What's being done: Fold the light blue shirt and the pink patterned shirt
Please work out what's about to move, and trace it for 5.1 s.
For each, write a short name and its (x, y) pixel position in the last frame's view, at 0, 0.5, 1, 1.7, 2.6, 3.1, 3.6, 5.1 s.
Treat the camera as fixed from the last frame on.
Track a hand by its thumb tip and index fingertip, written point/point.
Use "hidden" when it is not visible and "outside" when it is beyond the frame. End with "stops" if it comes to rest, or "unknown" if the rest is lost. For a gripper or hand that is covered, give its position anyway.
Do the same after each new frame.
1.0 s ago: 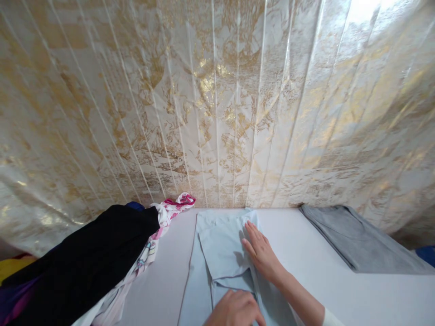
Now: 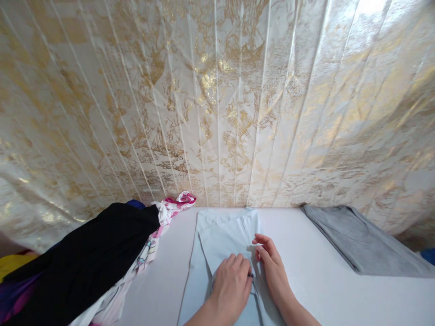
light blue shirt: (231, 276) (230, 275) (230, 277) (232, 272) (237, 304) (237, 304) (239, 323) (234, 293)
left hand: (246, 275)/(250, 274) (241, 272)/(248, 267) (246, 278)/(251, 278) (256, 276)/(254, 251) outside unknown
right hand: (258, 245)/(255, 238) (258, 259)/(253, 245) (258, 275)/(250, 276) (242, 229)/(242, 218) outside unknown

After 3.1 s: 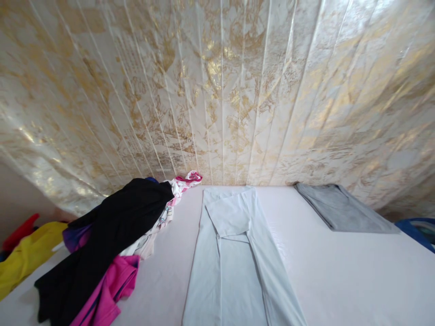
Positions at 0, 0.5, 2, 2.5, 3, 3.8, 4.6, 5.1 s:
light blue shirt: (237, 258) (238, 261) (234, 239) (235, 235) (234, 234) stops

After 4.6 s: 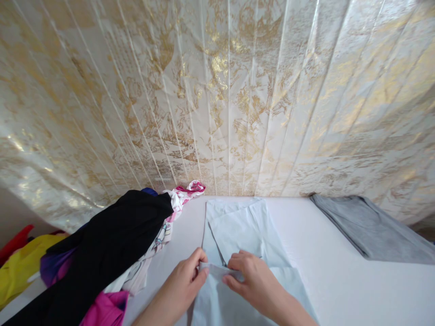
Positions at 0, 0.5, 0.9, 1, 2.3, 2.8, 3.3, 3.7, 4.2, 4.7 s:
light blue shirt: (243, 263) (244, 263) (245, 264) (245, 264) (245, 264) (244, 268) (242, 272) (232, 245) (232, 242) (237, 244)
left hand: (206, 268)/(207, 271) (199, 279)/(210, 257) (228, 311)/(233, 278) (229, 310)/(238, 282) (231, 300)/(244, 279) unknown
right hand: (228, 279)/(229, 282) (234, 276)/(223, 263) (270, 320)/(266, 283) (274, 323)/(272, 285) (279, 315)/(270, 277) unknown

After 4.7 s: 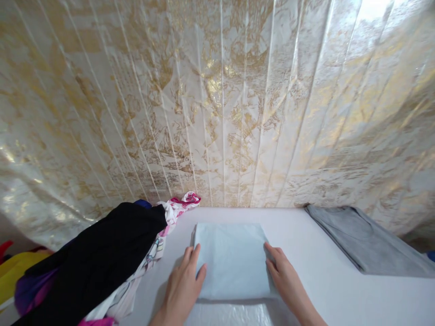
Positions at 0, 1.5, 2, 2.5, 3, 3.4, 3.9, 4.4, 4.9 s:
light blue shirt: (232, 261) (235, 264) (235, 264) (233, 264) (241, 267) (236, 287) stops
left hand: (198, 264)/(200, 247) (243, 278)/(241, 250) (214, 264)/(212, 242) (194, 267)/(191, 274) (224, 298)/(237, 274) (193, 263)/(195, 241) (196, 262)/(201, 237) (277, 244)/(273, 248) (274, 244)/(270, 245)
right hand: (269, 259)/(262, 245) (278, 268)/(283, 279) (284, 270)/(278, 260) (241, 284)/(236, 259) (237, 244)/(230, 237) (285, 260)/(278, 246) (285, 270)/(276, 253) (292, 282)/(282, 276) (289, 290)/(293, 298)

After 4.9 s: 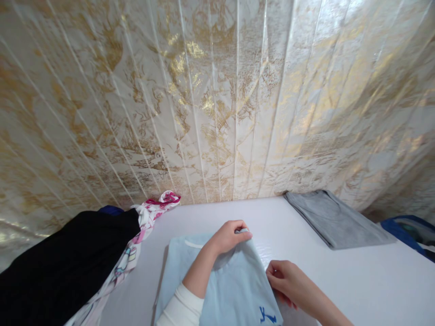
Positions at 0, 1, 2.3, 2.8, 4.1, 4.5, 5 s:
light blue shirt: (217, 283) (217, 284) (210, 284) stops
left hand: (253, 235)/(249, 237) (246, 228)/(249, 230) unknown
right hand: (268, 278)/(271, 285) (269, 273)/(270, 282) (175, 248)/(173, 248) (183, 247)/(187, 245) (184, 237)/(187, 238) (176, 240)/(176, 240) (178, 233)/(174, 235)

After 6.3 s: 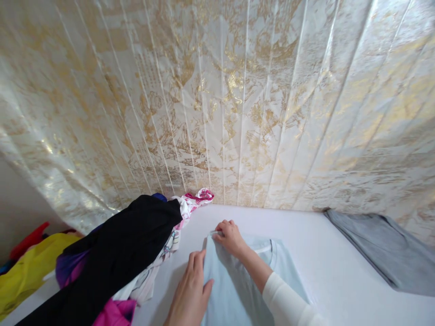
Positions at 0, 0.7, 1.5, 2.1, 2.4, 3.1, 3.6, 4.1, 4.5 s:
left hand: (202, 279)/(207, 254) (205, 262)/(207, 238) (235, 279)/(233, 252) (232, 274)/(226, 248) (277, 320)/(275, 278) (288, 317)/(293, 300) outside/(304, 313) (282, 241)/(278, 240) (280, 240)/(278, 241)
right hand: (215, 235)/(215, 234) (226, 235)/(218, 228) (279, 265)/(275, 245) (272, 251)/(268, 236) (286, 246)/(281, 246) (285, 244)/(280, 244) (282, 240)/(279, 240) (303, 290)/(303, 299) (302, 295)/(311, 306)

